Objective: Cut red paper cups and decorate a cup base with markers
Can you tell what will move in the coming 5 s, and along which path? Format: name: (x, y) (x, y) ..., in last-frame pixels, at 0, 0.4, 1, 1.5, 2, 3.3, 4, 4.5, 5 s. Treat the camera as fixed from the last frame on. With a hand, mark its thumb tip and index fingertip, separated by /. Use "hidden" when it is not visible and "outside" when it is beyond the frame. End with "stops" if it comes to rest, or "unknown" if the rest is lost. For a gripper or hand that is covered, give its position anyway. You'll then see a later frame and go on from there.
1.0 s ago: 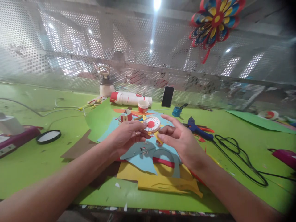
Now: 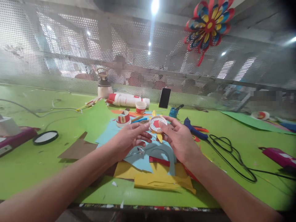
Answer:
decorated paper cup base with yellow tabs: (158, 124) (156, 124) (158, 123) (158, 122) (159, 122) (152, 130) (153, 129) (152, 130) (152, 132)
left hand: (153, 124)/(153, 131) (157, 132)/(152, 141) (156, 131)/(155, 137) (156, 129)/(154, 138) (156, 131)/(153, 138) (148, 119)/(150, 125) (141, 112)/(148, 125) (151, 124)/(153, 126) (152, 127)/(152, 128)
right hand: (158, 122)/(161, 117) (159, 121)/(157, 119) (162, 119)/(156, 120) (160, 122)/(163, 116) (158, 123)/(163, 116) (151, 134)/(158, 120) (153, 131)/(157, 120) (158, 129)/(157, 122) (162, 124)/(157, 133)

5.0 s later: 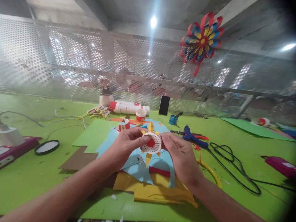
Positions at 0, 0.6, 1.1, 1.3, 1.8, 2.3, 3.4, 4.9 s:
decorated paper cup base with yellow tabs: (151, 143) (155, 145) (156, 144) (157, 144) (153, 139) (155, 140) (149, 137) (149, 136)
left hand: (152, 137)/(151, 138) (157, 143)/(155, 138) (156, 147)/(156, 141) (156, 147)/(157, 141) (153, 141)/(151, 134) (153, 145)/(154, 136) (148, 131)/(150, 136) (146, 130)/(150, 136)
right hand: (161, 135)/(156, 144) (165, 136)/(161, 144) (164, 139)/(160, 143) (170, 133)/(161, 138) (159, 143)/(158, 135) (162, 143)/(163, 136) (158, 137)/(154, 140) (152, 150)/(151, 154)

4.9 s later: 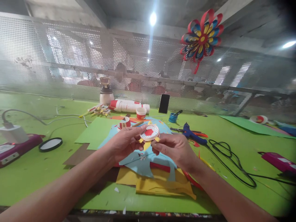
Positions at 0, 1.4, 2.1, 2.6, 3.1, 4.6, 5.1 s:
left hand: (147, 126)/(150, 133) (150, 130)/(147, 135) (151, 131)/(146, 136) (150, 129)/(144, 134) (151, 130)/(146, 135) (150, 131)/(146, 133) (147, 127)/(143, 132)
right hand: (153, 146)/(152, 150) (146, 146)/(149, 158) (147, 145)/(151, 157) (147, 146)/(152, 159) (147, 145)/(152, 157) (148, 147)/(150, 156) (146, 147)/(152, 158)

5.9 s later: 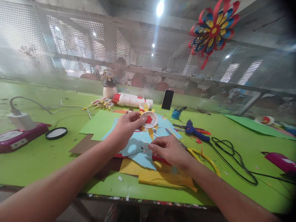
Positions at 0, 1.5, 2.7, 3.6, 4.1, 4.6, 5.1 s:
decorated paper cup base with yellow tabs: (149, 120) (152, 124) (144, 117) (139, 117) (139, 112) (127, 92) (132, 100)
large scissors with red and yellow handles: (187, 149) (187, 149) (187, 149) (182, 148) (188, 143) (173, 144) (157, 137)
left hand: (151, 118)/(149, 120) (153, 123)/(148, 126) (144, 118)/(142, 118) (140, 117)/(139, 116) (141, 112)/(140, 111) (130, 95)/(128, 91) (134, 100)/(131, 98)
right hand: (147, 145)/(151, 153) (148, 142)/(153, 149) (156, 128)/(157, 141) (204, 168)/(188, 153) (200, 158)/(191, 147) (169, 156)/(168, 147) (156, 153)/(155, 144)

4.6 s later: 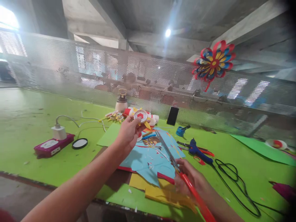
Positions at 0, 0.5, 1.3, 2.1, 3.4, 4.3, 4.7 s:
decorated paper cup base with yellow tabs: (141, 117) (144, 122) stops
large scissors with red and yellow handles: (176, 167) (164, 159) (164, 158) (164, 159) (165, 161) stops
left hand: (143, 119)/(141, 116) (145, 122)/(144, 121) (146, 123)/(143, 121) stops
right hand: (173, 176)/(172, 167) (162, 171)/(161, 162) (164, 173)/(163, 163) (163, 173)/(163, 163) (163, 176)/(164, 165) (162, 173)/(163, 165) (162, 173)/(163, 165)

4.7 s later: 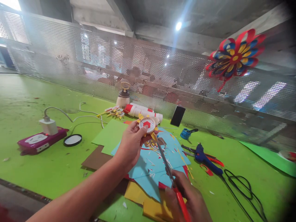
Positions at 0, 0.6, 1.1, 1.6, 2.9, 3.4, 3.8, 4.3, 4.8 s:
decorated paper cup base with yellow tabs: (147, 125) (146, 125) (144, 124) (148, 125) (150, 127) (150, 128) (151, 128) (149, 126) (152, 130)
large scissors with red and yellow handles: (171, 175) (171, 176) (172, 177) (183, 181) (182, 183) (183, 184) (183, 185) (183, 196) (182, 162)
left hand: (151, 125)/(148, 121) (150, 125)/(147, 121) (147, 124)/(146, 120) (151, 125)/(150, 122) (153, 128)/(152, 123) (153, 129)/(152, 124) (153, 129)/(152, 124) (150, 128)/(150, 123) (154, 132)/(154, 128)
right hand: (165, 187)/(166, 176) (165, 185)/(165, 179) (169, 186)/(167, 177) (180, 191)/(173, 181) (177, 195)/(171, 187) (179, 194)/(174, 189) (180, 193)/(175, 192) (182, 208)/(176, 206) (187, 172)/(182, 162)

